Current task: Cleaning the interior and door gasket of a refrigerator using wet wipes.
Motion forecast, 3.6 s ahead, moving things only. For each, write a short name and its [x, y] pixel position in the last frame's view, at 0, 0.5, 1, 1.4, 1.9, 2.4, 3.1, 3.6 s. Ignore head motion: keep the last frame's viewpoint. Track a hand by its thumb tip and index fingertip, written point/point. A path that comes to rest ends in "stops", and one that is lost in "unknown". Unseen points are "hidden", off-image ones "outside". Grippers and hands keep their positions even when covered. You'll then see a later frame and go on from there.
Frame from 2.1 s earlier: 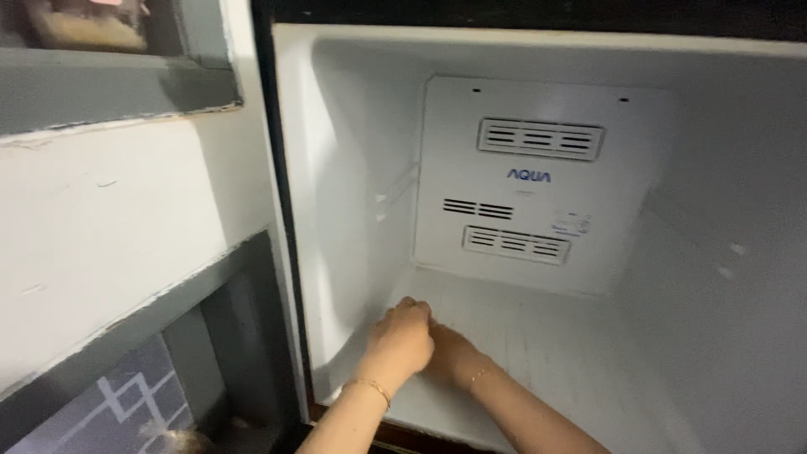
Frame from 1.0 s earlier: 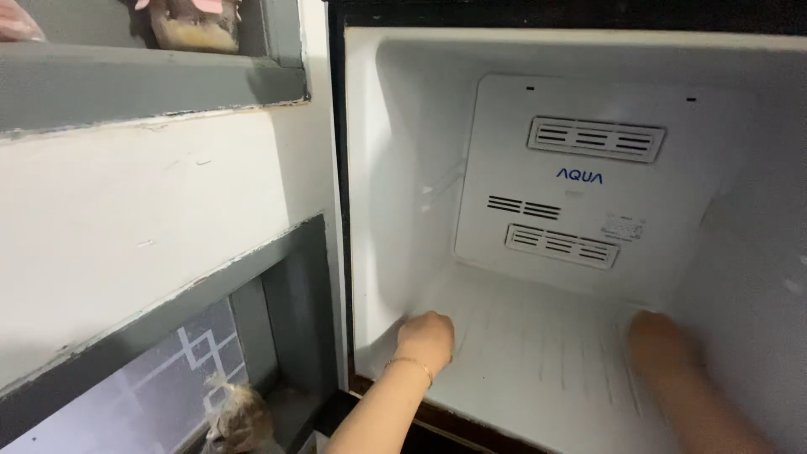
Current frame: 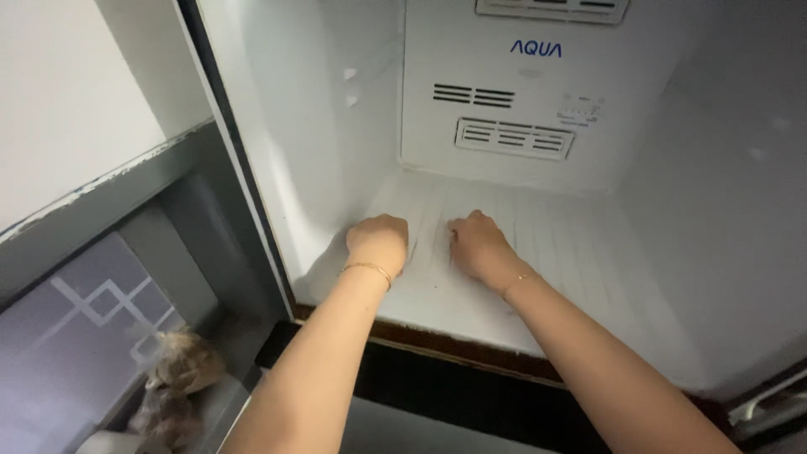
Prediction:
white wet wipe: [449, 231] [427, 236] [458, 214] hidden hidden hidden hidden [407, 168]
left hand: [393, 262]/[392, 259] [387, 267]/[389, 267] [395, 257]/[388, 264] [404, 272]/[391, 251] [378, 268]/[376, 265] [392, 284]/[380, 273] [392, 286]/[376, 268] [391, 283]/[382, 267]
right hand: [456, 236]/[453, 225] [452, 252]/[435, 235] [472, 227]/[458, 210] [481, 203]/[481, 208] [406, 157]/[401, 155] [472, 177]/[475, 179] [435, 177]/[437, 178] [408, 173]/[407, 160]

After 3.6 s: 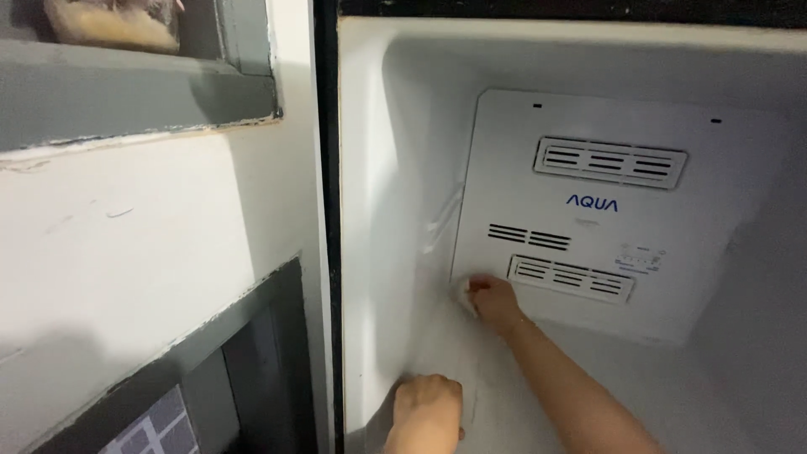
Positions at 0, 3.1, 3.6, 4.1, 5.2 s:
white wet wipe: [465, 295] [597, 260] [617, 248] [604, 292] [610, 398]
right hand: [467, 301]/[465, 287] [602, 268]/[607, 266] [615, 268]/[610, 258] [617, 286]/[600, 281] [633, 353]/[616, 356]

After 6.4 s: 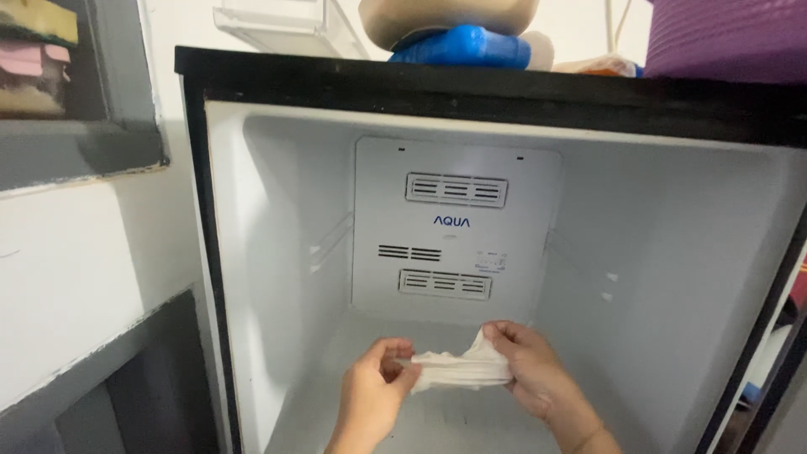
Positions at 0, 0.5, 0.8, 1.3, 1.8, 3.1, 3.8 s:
white wet wipe: [459, 366] [447, 384] [448, 375] [414, 398] [450, 381] hidden [438, 420]
left hand: [419, 367]/[409, 354] [458, 372]/[454, 373] [431, 343]/[438, 356] [423, 361]/[428, 366] [428, 381]/[420, 384] [349, 349]/[360, 340] [397, 436]/[403, 428]
right hand: [493, 325]/[480, 330] [448, 341]/[444, 345] [464, 369]/[464, 373] [449, 360]/[441, 360] [461, 351]/[464, 356] [345, 430]/[363, 407] [448, 427]/[445, 420]

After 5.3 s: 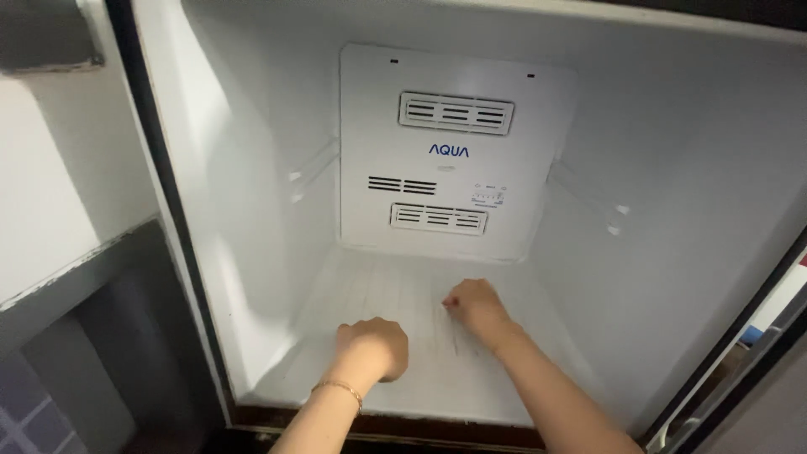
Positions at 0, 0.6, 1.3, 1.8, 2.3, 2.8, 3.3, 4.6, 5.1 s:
white wet wipe: [448, 306] [456, 319] [467, 336] [476, 350] [487, 319] [506, 309] hidden hidden [583, 280]
left hand: [372, 361]/[384, 371] [378, 363]/[384, 375] [376, 360]/[382, 371] [379, 360]/[384, 372] [371, 359]/[398, 364] [380, 362]/[399, 358] [353, 320]/[365, 295] [396, 361]/[394, 366] unknown
right hand: [448, 309]/[445, 307] [461, 333]/[469, 340] [472, 334]/[478, 341] [483, 348]/[495, 353] [489, 323]/[494, 326] [510, 315]/[512, 315] [345, 369]/[345, 357] [427, 311]/[416, 298] [584, 326]/[584, 281]

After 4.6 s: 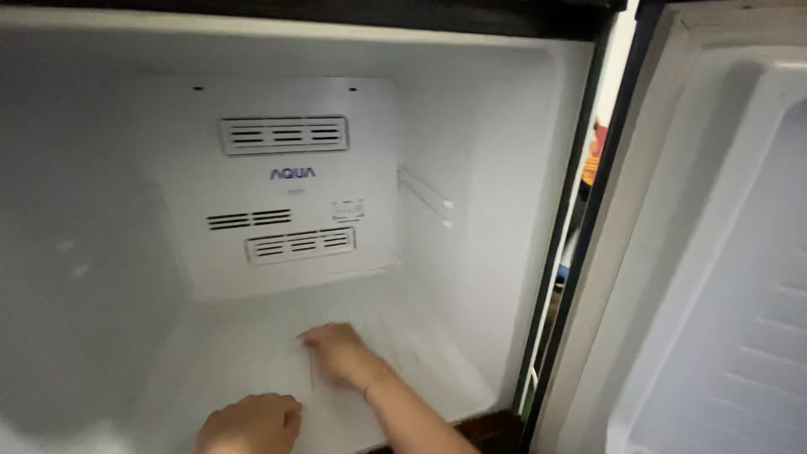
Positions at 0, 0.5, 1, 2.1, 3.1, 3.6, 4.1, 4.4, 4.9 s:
white wet wipe: hidden [431, 279] outside hidden outside outside outside hidden hidden
right hand: [318, 349]/[306, 338] [438, 321]/[434, 279] outside unknown

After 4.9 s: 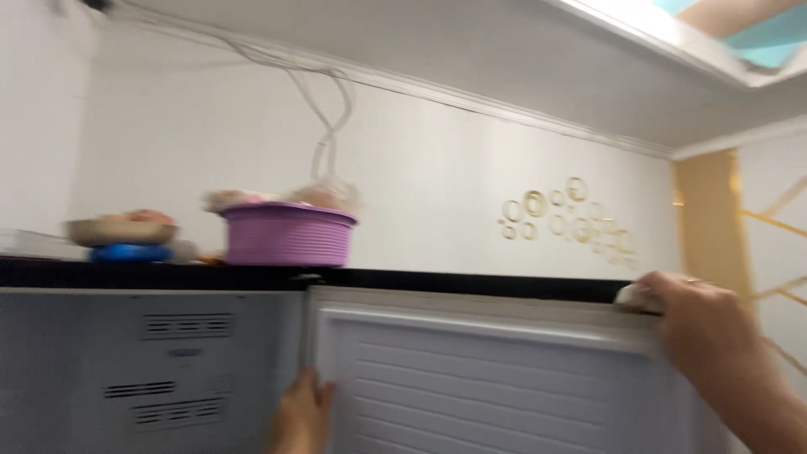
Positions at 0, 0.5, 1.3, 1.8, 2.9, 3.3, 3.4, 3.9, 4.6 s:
white wet wipe: [636, 298] [302, 324] [190, 326] [166, 363] [264, 285] [108, 269] [74, 266] [115, 268] outside
left hand: [330, 384]/[314, 376] [264, 408]/[257, 391] [100, 408]/[109, 401] [150, 372]/[165, 369] [77, 423]/[98, 403] [25, 433]/[51, 410] [2, 440]/[29, 415] [2, 453]/[25, 431] outside
right hand: [665, 298]/[638, 282] [320, 310]/[308, 308] [211, 303]/[213, 300] [170, 371]/[181, 353] [244, 298]/[253, 283] [92, 291]/[100, 270] [59, 293]/[62, 267] [113, 296]/[108, 278] outside

